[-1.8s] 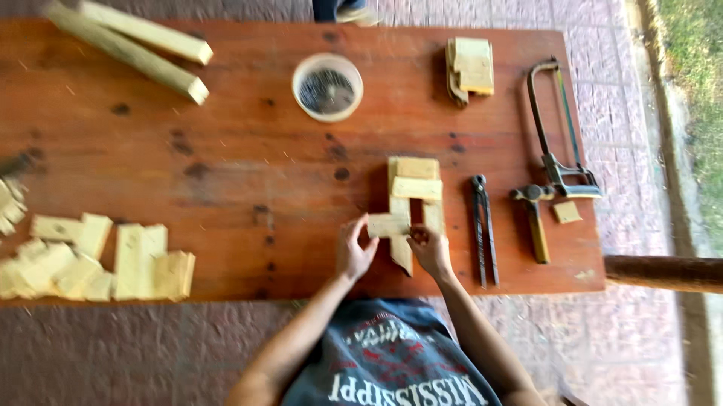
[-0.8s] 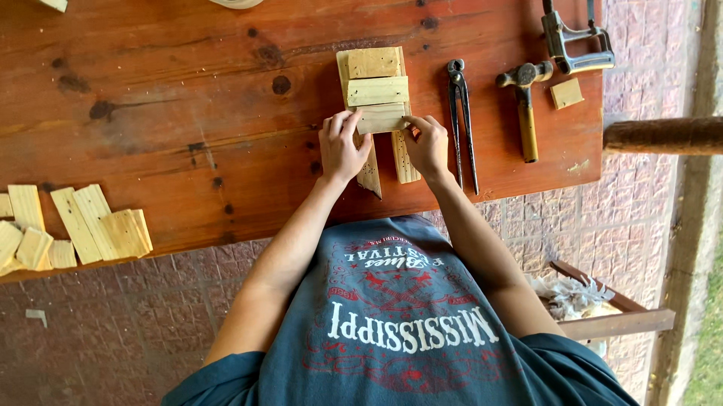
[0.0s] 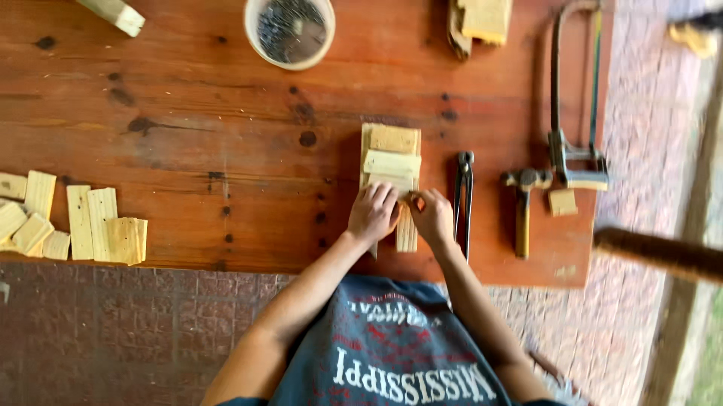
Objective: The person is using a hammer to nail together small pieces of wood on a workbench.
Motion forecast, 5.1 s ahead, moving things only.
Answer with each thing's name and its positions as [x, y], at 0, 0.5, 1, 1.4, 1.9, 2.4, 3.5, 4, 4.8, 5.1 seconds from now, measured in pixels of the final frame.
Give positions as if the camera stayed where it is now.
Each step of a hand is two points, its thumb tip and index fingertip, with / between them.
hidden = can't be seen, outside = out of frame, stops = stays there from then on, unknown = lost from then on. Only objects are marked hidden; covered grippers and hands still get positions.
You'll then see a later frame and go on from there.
small metal nail: hidden hidden hidden hidden hidden hidden [422, 203] [415, 189] stops
left hand: [400, 206]/[398, 190] [398, 200]/[397, 190] [320, 122]/[316, 112] [297, 100]/[290, 88] [296, 96]/[289, 84] [294, 96]/[290, 84] [407, 200]/[410, 196] [410, 193]/[417, 186] [417, 193]/[416, 193] [418, 193]/[417, 193]
right hand: [406, 198]/[410, 194] [414, 197]/[414, 188] [373, 149]/[369, 141] [306, 60]/[306, 57] [304, 49]/[306, 50] [338, 91]/[327, 72] [421, 203]/[424, 197] [417, 190]/[417, 186] [418, 196]/[416, 189] [422, 201]/[421, 193]

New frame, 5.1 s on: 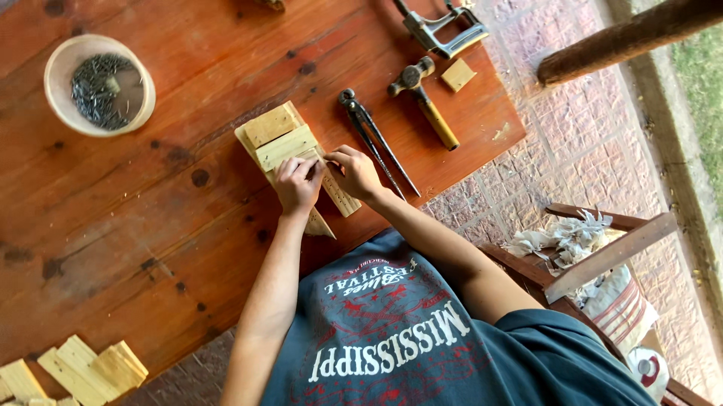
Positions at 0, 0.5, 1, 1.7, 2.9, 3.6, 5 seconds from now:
ball-peen hammer with wooden handle: [426, 104] [428, 99] [422, 100] [418, 111] [354, 161] stops
right hand: [330, 164]/[324, 158] [421, 121]/[438, 104] [413, 119]/[437, 101] [420, 123]/[429, 120] [358, 181]/[364, 168] stops

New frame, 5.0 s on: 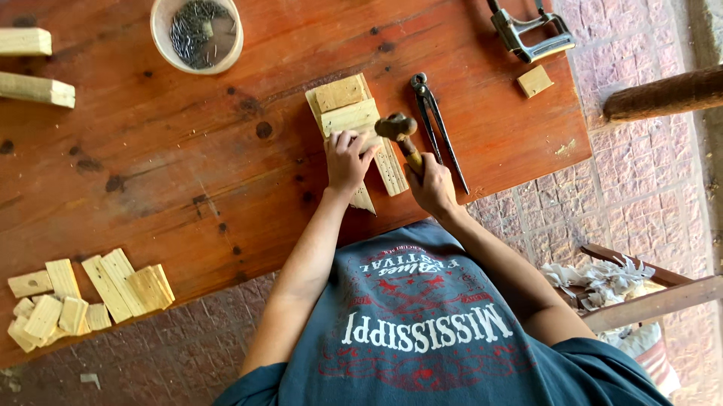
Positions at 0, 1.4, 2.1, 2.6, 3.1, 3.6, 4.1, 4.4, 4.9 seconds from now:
ball-peen hammer with wooden handle: [410, 150] [406, 156] [404, 155] [409, 152] [403, 154] [405, 150] [407, 152] [426, 157] [440, 164]
right hand: [406, 169]/[418, 160] [406, 171]/[415, 162] [406, 172]/[415, 161] [407, 168]/[418, 160] [407, 169]/[418, 164] [406, 168]/[416, 161] [410, 170]/[420, 164] [420, 172]/[432, 168] [437, 181]/[445, 172]

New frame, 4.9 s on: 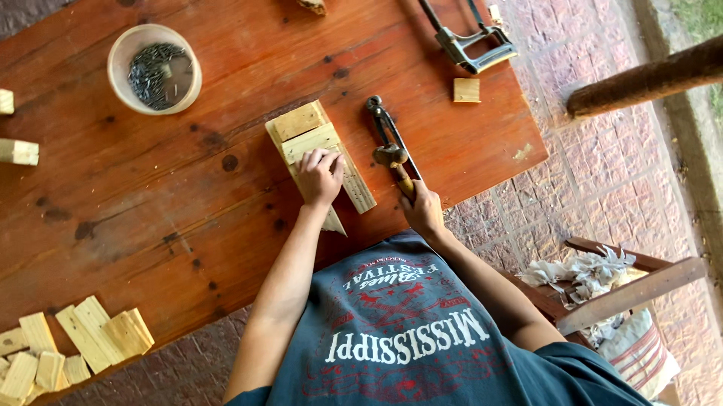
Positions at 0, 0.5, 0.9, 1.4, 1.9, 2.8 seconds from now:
ball-peen hammer with wooden handle: [403, 179] [437, 147] [447, 140] [445, 134] stops
left hand: [341, 156]/[339, 156] [419, 172]/[415, 155] [433, 167]/[426, 148] [375, 191]/[368, 183] [271, 268]/[260, 265] [171, 332]/[161, 332]
right hand: [402, 195]/[408, 186] [436, 157]/[446, 149] [445, 149]/[457, 138] [415, 159]/[415, 149] [298, 241]/[294, 239] [164, 304]/[158, 305]

